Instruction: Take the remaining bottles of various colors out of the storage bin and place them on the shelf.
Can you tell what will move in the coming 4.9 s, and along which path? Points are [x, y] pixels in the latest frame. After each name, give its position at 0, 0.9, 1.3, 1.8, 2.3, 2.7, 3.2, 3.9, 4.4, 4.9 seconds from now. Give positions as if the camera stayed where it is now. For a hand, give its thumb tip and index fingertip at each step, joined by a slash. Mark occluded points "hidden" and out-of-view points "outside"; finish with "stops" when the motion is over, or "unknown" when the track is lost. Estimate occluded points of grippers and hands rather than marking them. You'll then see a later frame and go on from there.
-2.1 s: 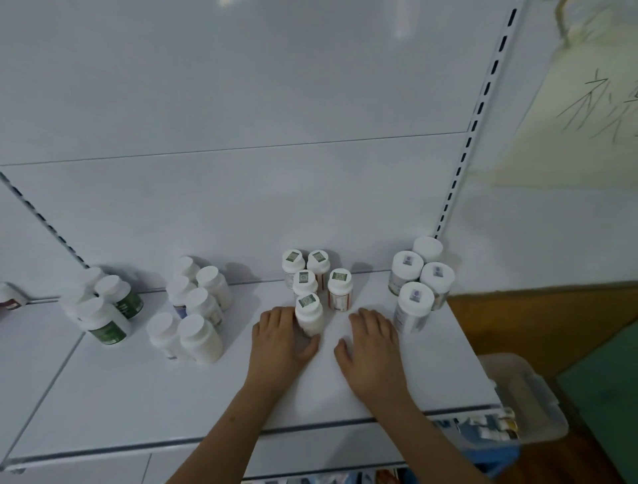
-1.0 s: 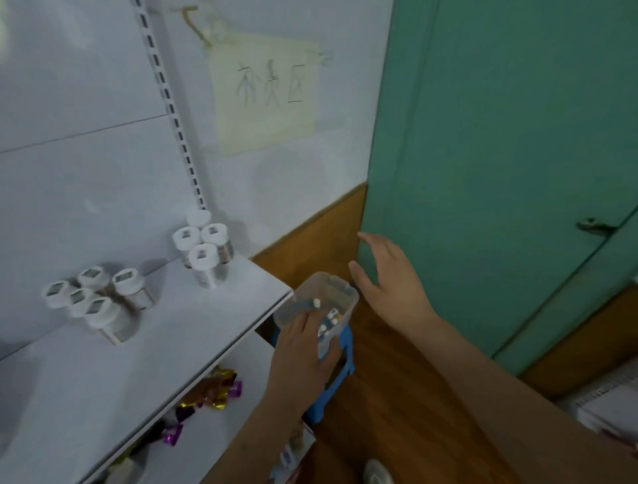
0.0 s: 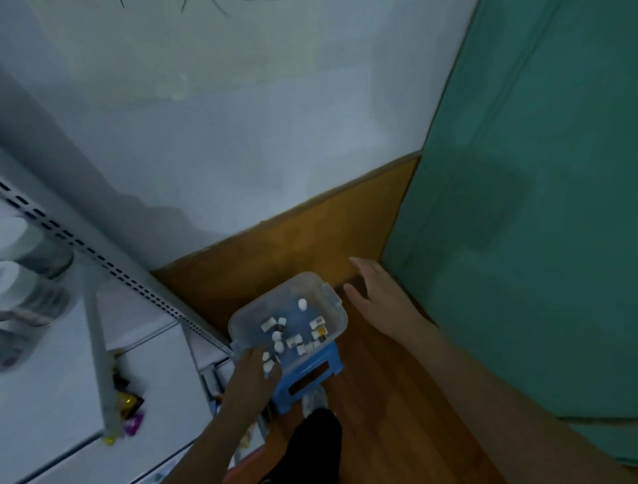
small white bottle with dark red label: hidden [272, 351] [268, 340] [263, 324] [131, 307] hidden hidden hidden hidden outside
small white bottle with dark red label: hidden [313, 331] [316, 348] [287, 301] [203, 242] outside hidden hidden hidden outside
left hand: [278, 362]/[271, 350] [286, 355]/[270, 355] [289, 363]/[282, 363] [274, 321]/[266, 329] [146, 294]/[149, 288] unknown
right hand: [345, 282]/[353, 255] [317, 334]/[313, 329] [314, 348]/[314, 345] [284, 306]/[288, 302] [188, 257]/[193, 243] outside unknown

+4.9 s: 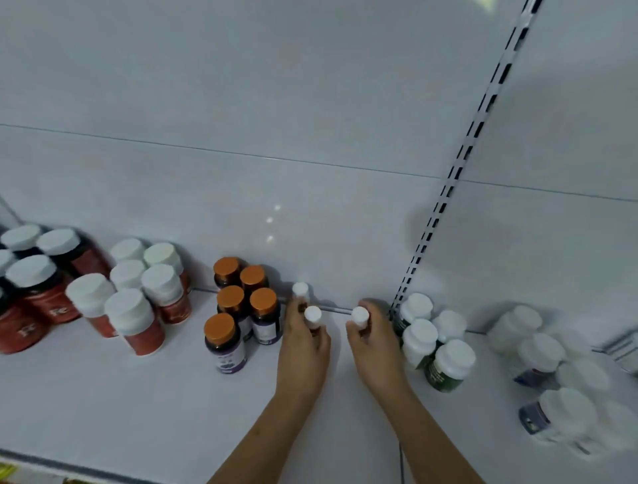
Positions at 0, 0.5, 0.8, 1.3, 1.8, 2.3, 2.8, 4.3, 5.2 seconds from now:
small white bottle with dark red label: [360, 319] [359, 314] [342, 318] stops
left hand: [318, 327]/[301, 293] [323, 342]/[332, 308] [330, 363]/[315, 318] [515, 466]/[520, 418] outside outside outside outside outside
right hand: [351, 321]/[353, 310] [354, 328]/[357, 307] [347, 344]/[355, 312] [635, 393]/[624, 343] unknown

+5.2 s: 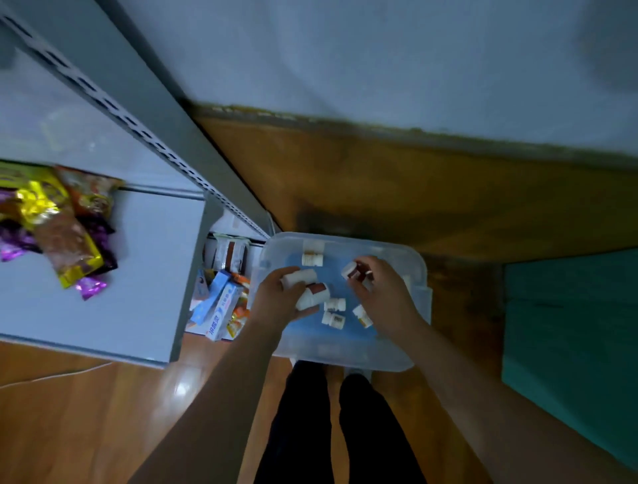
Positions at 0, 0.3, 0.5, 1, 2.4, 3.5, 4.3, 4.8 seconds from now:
small white bottle with dark red label: [356, 272] [366, 234] [369, 271] [362, 296] hidden hidden hidden outside
small white bottle with dark red label: [299, 278] [273, 282] [279, 310] [298, 303] hidden hidden outside outside
small white bottle with dark red label: [313, 296] [300, 296] [304, 317] [309, 318] hidden hidden hidden hidden
left hand: [305, 281]/[303, 272] [275, 287]/[275, 269] [279, 317]/[273, 294] [307, 306]/[296, 297] unknown
right hand: [348, 276]/[351, 262] [358, 236]/[360, 215] [357, 282]/[357, 249] [356, 297]/[359, 294] unknown

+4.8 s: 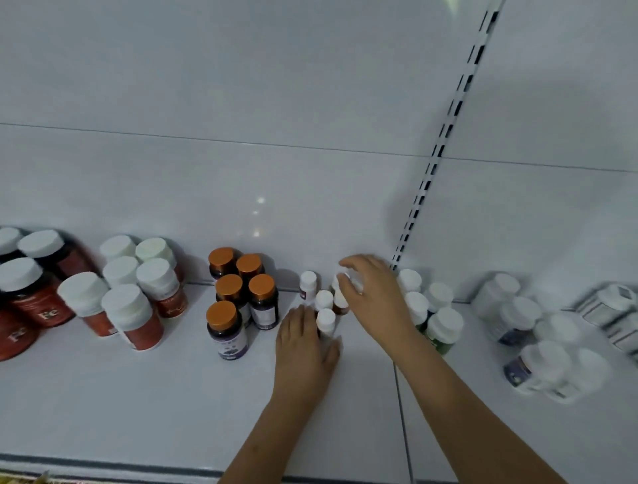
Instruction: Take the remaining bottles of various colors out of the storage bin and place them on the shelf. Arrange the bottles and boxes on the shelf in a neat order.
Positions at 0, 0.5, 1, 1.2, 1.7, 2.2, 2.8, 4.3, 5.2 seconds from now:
left hand: [335, 338]/[311, 313] [407, 409]/[390, 370] outside outside outside outside outside outside outside
right hand: [341, 276]/[340, 266] [504, 355]/[498, 326] outside outside outside outside outside outside outside

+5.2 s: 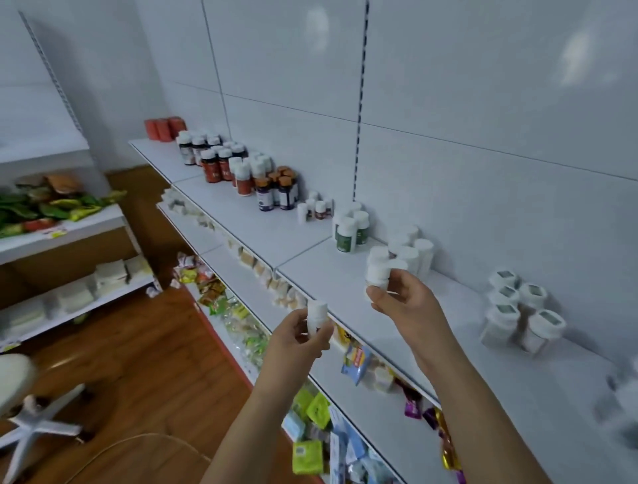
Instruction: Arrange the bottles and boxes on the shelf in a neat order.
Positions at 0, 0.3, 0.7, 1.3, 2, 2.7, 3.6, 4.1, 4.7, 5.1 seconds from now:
small white bottle with dark red label: [317, 317] [291, 257] [285, 237] [315, 227] [331, 229] stops
small white bottle with pale label: [378, 276] [333, 231] [307, 226] [302, 231] [195, 170] [149, 143] [169, 121] [188, 136] [180, 133] [180, 133]
left hand: [331, 322]/[325, 314] [295, 251]/[297, 250] [287, 231]/[283, 226] [305, 225]/[301, 223] [185, 206]/[186, 197] [136, 169]/[135, 163] [151, 140]/[156, 137] [159, 145]/[166, 144] [145, 139]/[152, 135] [129, 167]/[143, 163]
right hand: [366, 287]/[372, 275] [326, 236]/[331, 228] [302, 231]/[306, 227] [294, 236]/[302, 231] [190, 177]/[196, 169] [144, 147]/[150, 142] [168, 123]/[170, 120] [184, 141]/[190, 139] [152, 111]/[163, 106] [132, 130]/[149, 127]

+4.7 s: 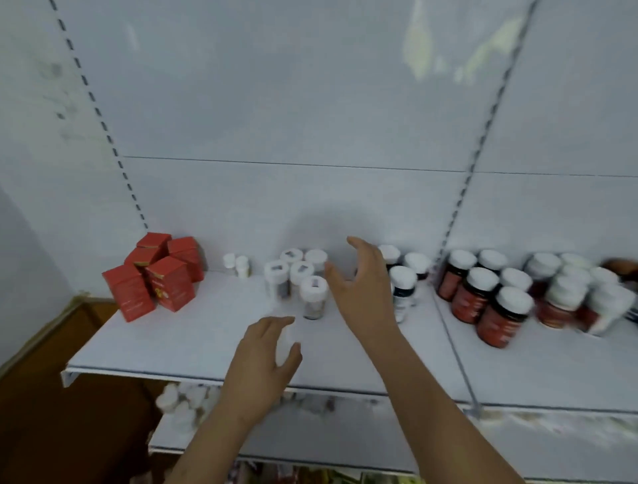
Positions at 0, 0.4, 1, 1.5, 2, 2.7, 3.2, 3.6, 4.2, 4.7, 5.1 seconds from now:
left hand: [300, 343]/[294, 318] outside/[621, 441] outside outside outside outside outside outside outside outside outside
right hand: [327, 261]/[346, 237] outside outside unknown

